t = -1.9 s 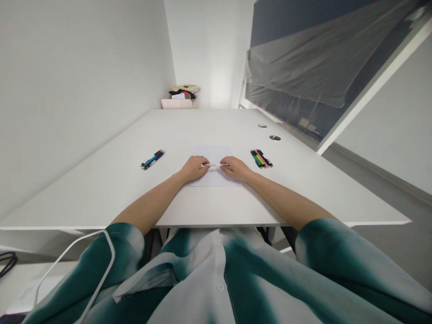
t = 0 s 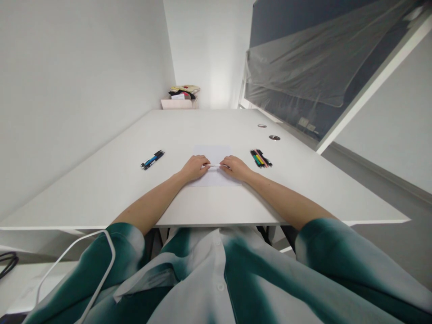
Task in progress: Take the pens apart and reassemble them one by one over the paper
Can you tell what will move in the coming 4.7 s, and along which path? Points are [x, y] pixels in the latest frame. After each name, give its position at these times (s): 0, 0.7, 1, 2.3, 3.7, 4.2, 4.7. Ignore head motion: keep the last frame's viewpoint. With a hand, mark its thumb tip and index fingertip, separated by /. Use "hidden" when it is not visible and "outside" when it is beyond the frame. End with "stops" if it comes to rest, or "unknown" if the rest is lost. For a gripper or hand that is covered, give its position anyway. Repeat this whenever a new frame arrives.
white pen: [215, 166] [216, 164] [218, 162] [243, 154] [233, 160] stops
right hand: [220, 167]/[219, 167] [220, 166]/[219, 165] [223, 162]/[223, 161] [250, 135]/[248, 150] [221, 165]/[225, 168] [222, 165]/[226, 167] [215, 163]/[219, 165]

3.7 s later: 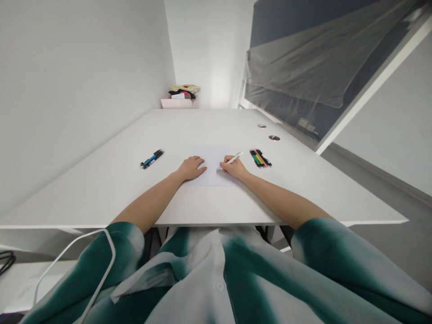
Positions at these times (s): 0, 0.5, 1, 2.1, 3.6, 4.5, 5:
white pen: [233, 159] [232, 160] [231, 161] [221, 156] [226, 158] [251, 156] [251, 156]
left hand: [206, 168]/[204, 162] [205, 168]/[204, 162] [215, 168]/[217, 165] [207, 164]/[208, 164] [202, 161]/[205, 152] [200, 161]/[202, 157] [201, 161]/[202, 157]
right hand: [221, 165]/[225, 167] [222, 165]/[225, 167] [214, 162]/[219, 164] [230, 148]/[221, 155] [226, 165]/[222, 158] [252, 159]/[249, 156] [252, 159]/[250, 156]

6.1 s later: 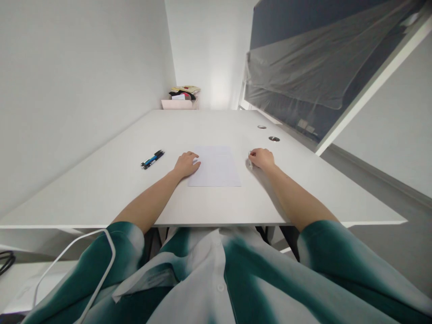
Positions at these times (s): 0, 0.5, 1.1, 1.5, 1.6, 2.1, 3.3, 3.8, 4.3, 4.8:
blue pen with black grip: [153, 159] [153, 159] [153, 159] [153, 159] [153, 159] [153, 159] [153, 159] [153, 159] [153, 159] [159, 153]
left hand: [199, 163]/[199, 158] [199, 163]/[198, 159] [199, 163]/[199, 159] [199, 164]/[199, 160] [199, 164]/[199, 160] [199, 163]/[198, 159] [200, 165]/[199, 160] [200, 165]/[198, 160] [181, 156]/[179, 153] [159, 157]/[156, 156]
right hand: [251, 157]/[250, 157] [250, 158]/[251, 157] [252, 158]/[252, 157] [252, 157]/[251, 157] [252, 154]/[252, 155] [249, 153]/[246, 148] [229, 164]/[228, 161] stops

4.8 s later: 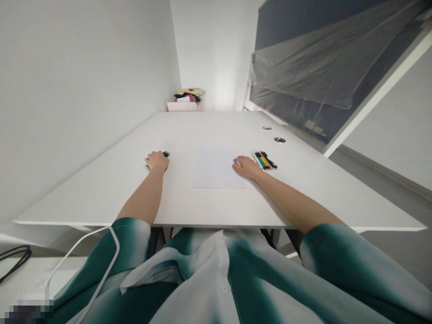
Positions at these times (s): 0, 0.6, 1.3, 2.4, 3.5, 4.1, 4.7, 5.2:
blue pen with black grip: [165, 154] [165, 155] [184, 153] [219, 159] stops
left hand: [164, 158]/[162, 157] [164, 158]/[162, 156] [184, 145]/[185, 148] [206, 161]/[205, 160] stops

